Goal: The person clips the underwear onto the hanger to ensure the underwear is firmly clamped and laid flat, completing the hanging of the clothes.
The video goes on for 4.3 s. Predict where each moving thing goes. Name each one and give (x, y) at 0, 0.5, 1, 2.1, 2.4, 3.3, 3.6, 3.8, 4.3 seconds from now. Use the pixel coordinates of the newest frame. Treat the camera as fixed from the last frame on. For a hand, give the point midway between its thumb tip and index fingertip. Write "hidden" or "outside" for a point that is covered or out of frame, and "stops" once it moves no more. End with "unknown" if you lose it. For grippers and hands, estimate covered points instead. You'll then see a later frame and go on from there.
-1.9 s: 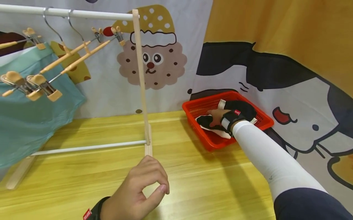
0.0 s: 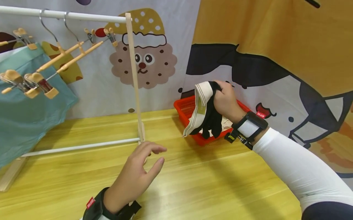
black boxer briefs with cream waistband: (206, 111) (189, 145) (173, 164) (165, 184) (166, 200) (154, 184) stops
left hand: (168, 156) (170, 158) (143, 155) (131, 170) (131, 182) (127, 157) (127, 157) stops
right hand: (211, 89) (190, 115) (192, 141) (193, 157) (202, 165) (186, 150) (184, 149) (183, 150) (180, 159)

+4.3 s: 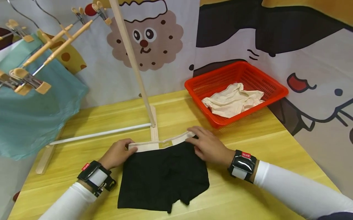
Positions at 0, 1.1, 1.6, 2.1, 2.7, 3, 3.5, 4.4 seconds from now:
wooden clip hanger: (47, 45) (47, 45) (47, 45) (46, 45) (45, 41) (17, 33) (31, 86) (120, 152)
left hand: (138, 149) (135, 149) (61, 111) (10, 54) (16, 51) outside (2, 110) (85, 181)
right hand: (192, 147) (213, 167) (213, 168) (213, 169) (213, 169) (212, 168) (212, 167) (205, 159)

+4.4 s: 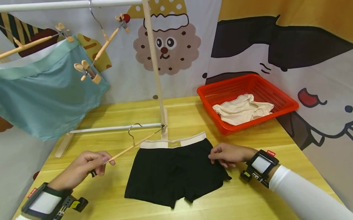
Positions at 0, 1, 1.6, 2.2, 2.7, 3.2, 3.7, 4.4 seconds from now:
black boxer briefs with cream waistband: (174, 169) (174, 169) (174, 169) (183, 174) (182, 177) (180, 179) stops
wooden clip hanger: (135, 145) (168, 130) (172, 132) (170, 132) (170, 133) (170, 134) stops
left hand: (105, 165) (147, 130) (160, 130) (199, 138) (199, 143) (201, 147) stops
right hand: (212, 160) (199, 125) (202, 125) (202, 126) (201, 130) (204, 133) stops

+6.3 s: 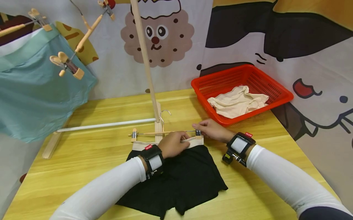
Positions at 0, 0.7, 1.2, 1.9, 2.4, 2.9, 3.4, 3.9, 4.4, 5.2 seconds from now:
left hand: (191, 142) (139, 143) (135, 147) (134, 149) (133, 150) (133, 148) (133, 145) (132, 144) (130, 144) (135, 147)
right hand: (198, 130) (197, 131) (198, 132) (155, 133) (139, 134) (131, 130) stops

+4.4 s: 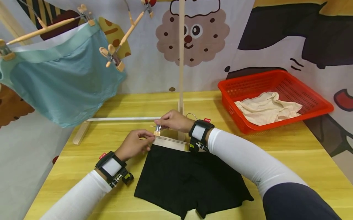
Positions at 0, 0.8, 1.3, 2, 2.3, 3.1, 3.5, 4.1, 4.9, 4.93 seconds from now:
black boxer briefs with cream waistband: (192, 177) (192, 177) (192, 177) (191, 177) (192, 177) (191, 177) (191, 176) (190, 178) (184, 179) (184, 179)
wooden clip hanger: (186, 130) (186, 130) (186, 130) (186, 130) (186, 130) (186, 131) (187, 131) (190, 135) (180, 135) (179, 135)
left hand: (156, 139) (160, 143) (158, 140) (157, 140) (157, 139) (158, 139) (157, 140) (158, 144) (162, 130) (163, 132)
right hand: (158, 126) (157, 126) (157, 126) (157, 126) (157, 125) (159, 125) (191, 126) (210, 138) (203, 136) (202, 136)

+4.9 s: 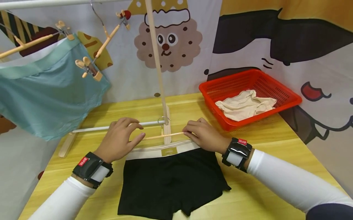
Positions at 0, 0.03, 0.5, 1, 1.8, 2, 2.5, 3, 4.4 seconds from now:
black boxer briefs with cream waistband: (171, 180) (170, 179) (153, 180) (115, 162) (68, 92) (70, 92) (70, 90) (72, 94) (72, 94)
wooden clip hanger: (162, 136) (161, 136) (143, 137) (101, 122) (46, 47) (43, 42) (49, 45) (50, 46) (45, 46)
left hand: (144, 133) (145, 135) (128, 148) (86, 135) (23, 62) (21, 55) (29, 58) (30, 50) (189, 149)
right hand: (185, 135) (184, 135) (167, 126) (157, 69) (156, 75) (156, 76) (156, 75) (156, 75) (161, 75)

